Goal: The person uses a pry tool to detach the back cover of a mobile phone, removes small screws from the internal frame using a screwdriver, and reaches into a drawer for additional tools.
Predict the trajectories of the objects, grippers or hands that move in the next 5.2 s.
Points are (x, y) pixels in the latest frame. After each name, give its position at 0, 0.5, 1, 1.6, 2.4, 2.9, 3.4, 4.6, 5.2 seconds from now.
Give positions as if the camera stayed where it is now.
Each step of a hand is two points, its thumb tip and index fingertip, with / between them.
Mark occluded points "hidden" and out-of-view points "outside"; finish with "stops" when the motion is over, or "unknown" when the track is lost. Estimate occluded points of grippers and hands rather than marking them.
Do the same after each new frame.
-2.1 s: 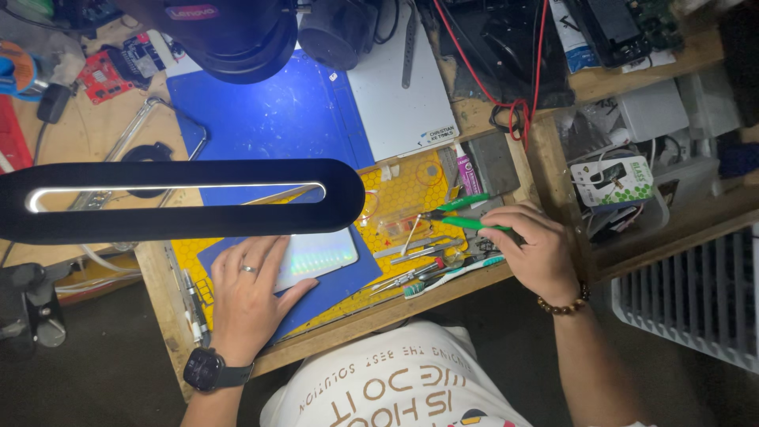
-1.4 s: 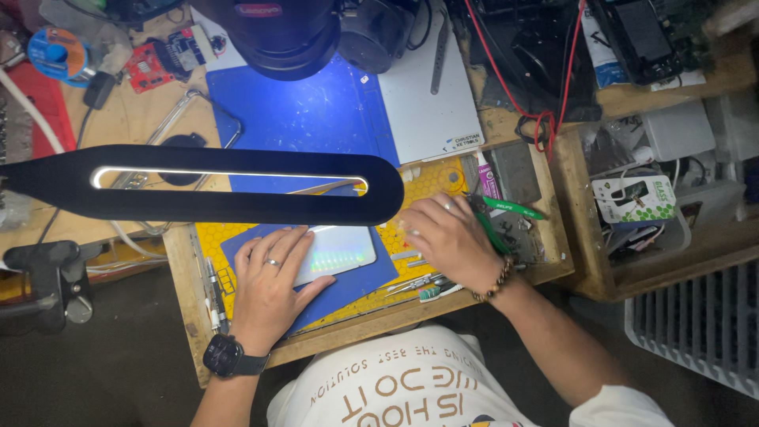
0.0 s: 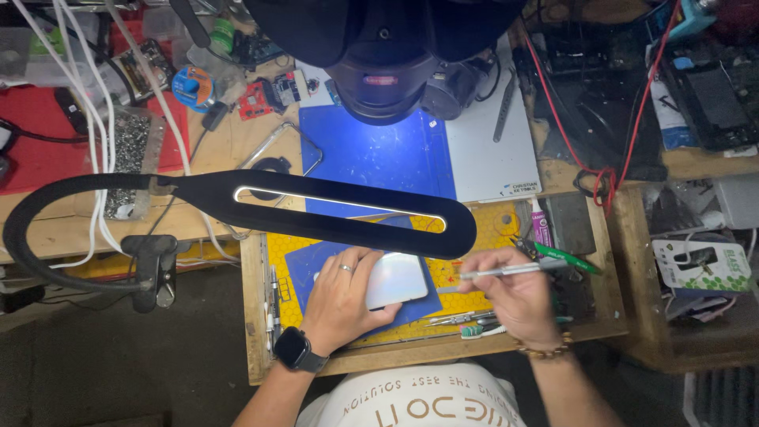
smartphone body: (377, 282) (374, 276) (366, 273) (360, 273) (352, 275) (351, 274) (349, 277) (348, 284) (344, 287)
white phone back cover: (379, 282) (375, 275) (367, 272) (361, 272) (354, 273) (352, 273) (351, 276) (349, 283) (348, 286)
silver pry knife: (512, 270) (478, 264) (453, 269) (443, 272) (441, 274) (423, 292) (438, 263) (402, 240) (413, 219)
left hand: (393, 298)/(379, 253) (396, 284)/(365, 238) (387, 281)/(354, 237) (382, 282)/(348, 236) (373, 283)/(339, 236) (373, 285)/(341, 236) (369, 289)/(340, 240) (365, 296)/(342, 241) (366, 302)/(367, 251)
right hand: (475, 280)/(478, 271) (427, 254)/(424, 234) (411, 257)/(409, 241) (403, 258)/(399, 243) (399, 260)/(400, 250) (389, 261)/(391, 256) (402, 259)/(400, 252) (396, 247)/(389, 229) (384, 242)/(378, 230)

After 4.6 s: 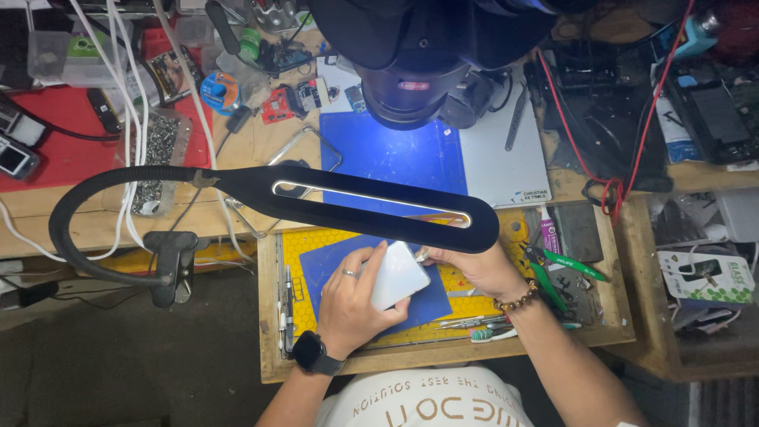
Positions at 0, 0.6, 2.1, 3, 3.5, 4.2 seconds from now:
smartphone body: (385, 285) (383, 287) (387, 287) (381, 284) (400, 330) (395, 344)
white phone back cover: (387, 283) (387, 286) (390, 285) (386, 282) (394, 331) (389, 345)
silver pry knife: (436, 243) (449, 223) (453, 231) (452, 248) (451, 257) (478, 294)
left hand: (401, 297)/(382, 243) (404, 301)/(406, 252) (406, 297)/(412, 258) (405, 292)/(409, 253) (423, 305)/(399, 269) (402, 307)/(386, 289)
right hand: (431, 250)/(423, 233) (422, 244)/(416, 233) (430, 255)/(423, 239) (435, 252)/(429, 229) (440, 262)/(430, 261) (437, 303)/(437, 295)

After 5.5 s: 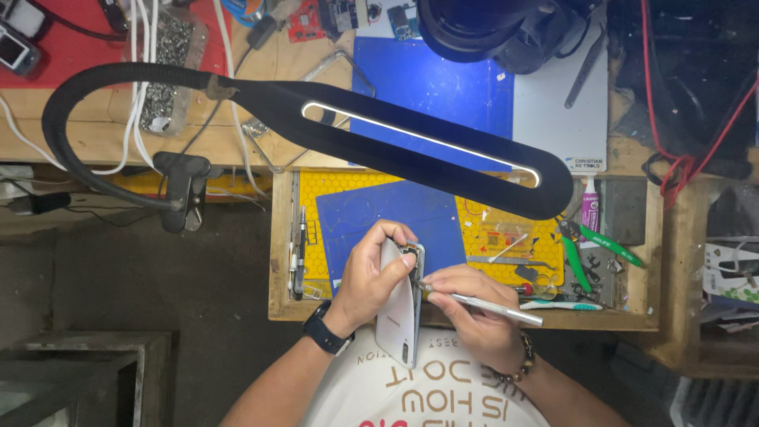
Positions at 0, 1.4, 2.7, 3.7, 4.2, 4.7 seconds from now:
smartphone body: (408, 304) (411, 303) (475, 267) (420, 250) (422, 250) (414, 256)
white phone back cover: (396, 304) (399, 299) (445, 259) (402, 252) (400, 256) (396, 268)
silver pry knife: (484, 305) (499, 231) (471, 240) stops
left hand: (410, 258)/(404, 245) (428, 274)/(407, 250) (452, 281)/(432, 222) (430, 277)/(367, 213) (423, 284)/(355, 212) (402, 255)/(365, 205)
right hand: (432, 296)/(438, 287) (496, 256)/(517, 249) (480, 261)/(479, 238) (441, 282)/(435, 250) (444, 279)/(436, 252) (437, 286)/(429, 253)

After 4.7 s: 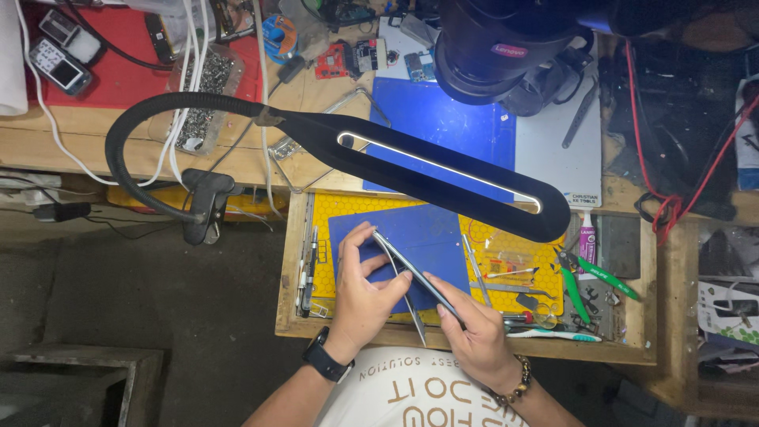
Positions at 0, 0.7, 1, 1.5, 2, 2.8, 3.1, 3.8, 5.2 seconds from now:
smartphone body: (420, 278) (422, 278) (425, 274) (425, 270) (426, 267) (431, 261) (431, 262) (447, 264) (407, 266)
white phone back cover: (402, 288) (403, 291) (406, 289) (401, 286) (399, 287) (392, 292) (392, 296) (390, 263) hidden
left hand: (408, 276)/(375, 228) (385, 254)/(381, 229) (388, 252)/(383, 225) (382, 250)/(385, 223) (375, 251)/(381, 226) (355, 255)/(369, 231) (375, 246)/(377, 231) (362, 238)/(364, 226) (388, 287)/(398, 234)
right hand: (440, 308)/(434, 276) (441, 308)/(436, 278) (442, 306)/(437, 276) (443, 305)/(441, 275) (445, 302)/(444, 273) (460, 292)/(454, 266) (470, 287)/(455, 263) (495, 278)/(474, 259) (553, 274)/(554, 256)

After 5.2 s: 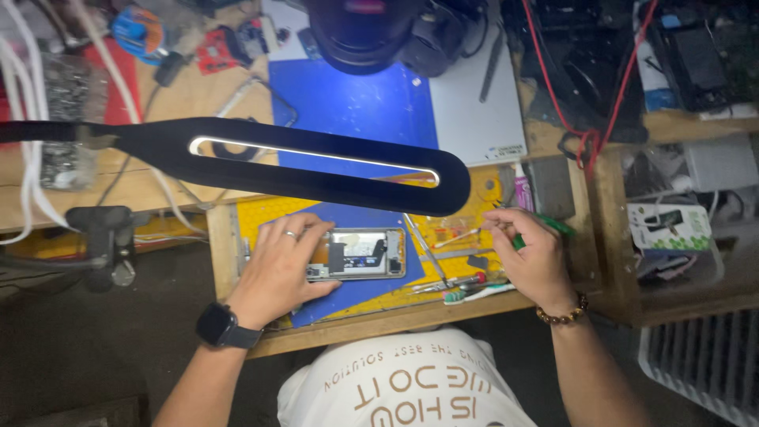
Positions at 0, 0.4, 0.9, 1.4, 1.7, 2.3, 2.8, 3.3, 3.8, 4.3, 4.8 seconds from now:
smartphone body: (352, 254) (373, 257) (356, 254) stops
small red-capped screwdriver: (451, 283) (451, 283) (466, 289) (481, 281) (434, 294) (333, 249) (319, 247) (303, 247) (283, 247) (296, 237) (309, 234)
left hand: (333, 282)/(330, 224) (355, 284)/(348, 231) (337, 290)/(318, 231) (325, 291)/(298, 225) (318, 292)/(288, 227) (323, 294)/(291, 227) (321, 294)/(289, 227) (321, 297)/(289, 228) (320, 296)/(288, 229) (322, 289)/(294, 227) (323, 289)/(294, 226)
right hand: (493, 229)/(491, 211) (523, 250)/(524, 246) (487, 288)/(487, 278) (492, 288)/(486, 276) (437, 303)/(434, 291) (343, 253)/(336, 228) (334, 247)/(324, 227) (326, 248)/(338, 241) (318, 254)/(315, 240) (326, 248)/(323, 239) (331, 250)/(335, 235)

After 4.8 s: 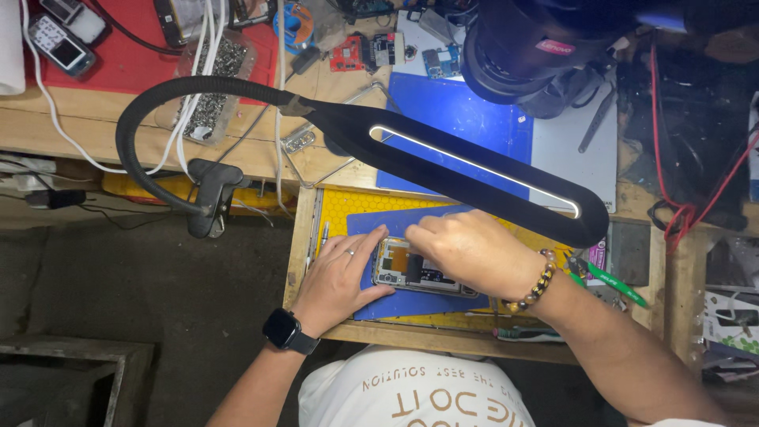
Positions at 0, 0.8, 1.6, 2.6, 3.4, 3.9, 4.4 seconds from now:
small red-capped screwdriver: (415, 237) (424, 247) (459, 259) (448, 272) (469, 283) (470, 291) (475, 304)
left hand: (390, 292)/(382, 226) (392, 294)/(386, 227) (408, 253)/(408, 248) (412, 249)/(407, 247) (416, 260)/(407, 253) (415, 257)/(413, 251) (459, 208)/(462, 196)
right hand: (415, 257)/(423, 244) (430, 261)/(420, 246) (457, 262)/(461, 256) (447, 277)/(447, 269) (457, 288)/(458, 277) (461, 295)/(463, 286) (462, 308)/(466, 302)

